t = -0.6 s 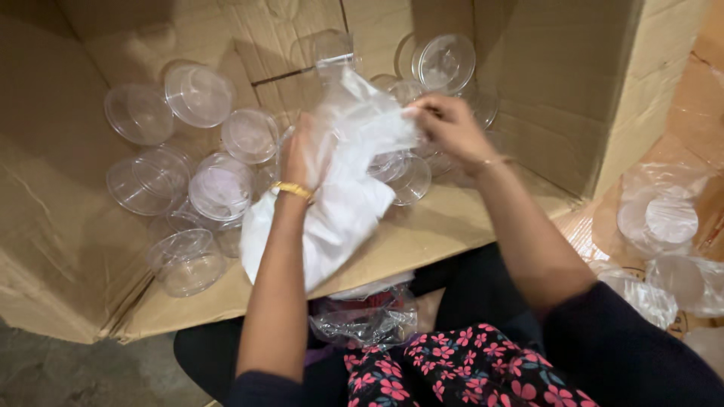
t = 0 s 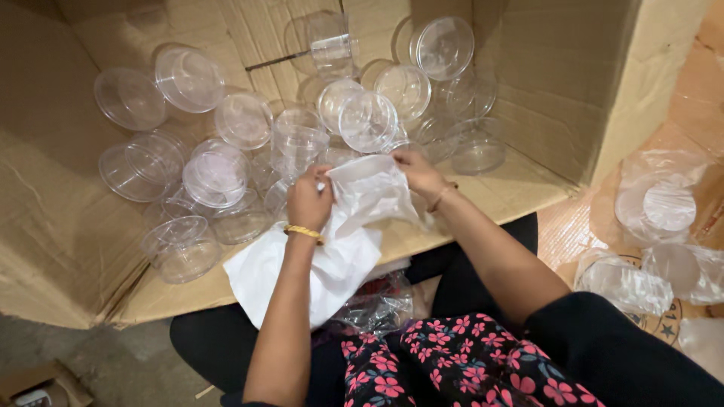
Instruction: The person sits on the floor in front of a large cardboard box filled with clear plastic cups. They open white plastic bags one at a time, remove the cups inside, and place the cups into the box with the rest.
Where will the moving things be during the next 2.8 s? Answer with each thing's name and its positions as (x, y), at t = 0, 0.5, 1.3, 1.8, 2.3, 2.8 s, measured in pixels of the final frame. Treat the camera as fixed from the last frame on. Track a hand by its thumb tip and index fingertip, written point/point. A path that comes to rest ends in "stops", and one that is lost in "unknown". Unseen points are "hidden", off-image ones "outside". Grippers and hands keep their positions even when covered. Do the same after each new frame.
bunch of white plastic bags: (303, 271) (360, 267) (375, 263) (374, 262) (374, 265) (318, 220)
translucent plastic bag: (371, 194) (474, 282) (658, 355) (658, 355) (658, 355) hidden
clear plastic cup: (368, 201) (488, 290) hidden hidden hidden hidden
translucent plastic bag: hidden hidden hidden (393, 247) (396, 254) (390, 171)
left hand: (327, 177)/(329, 167) (387, 169)/(392, 175) (389, 180)/(389, 182) (356, 166)/(363, 181) (357, 162)/(362, 185) (339, 122)/(329, 125)
right hand: (383, 158)/(375, 156) (492, 242)/(471, 233) (406, 192)/(405, 189) (428, 196)/(430, 210) (442, 172)/(431, 195) (422, 94)/(420, 99)

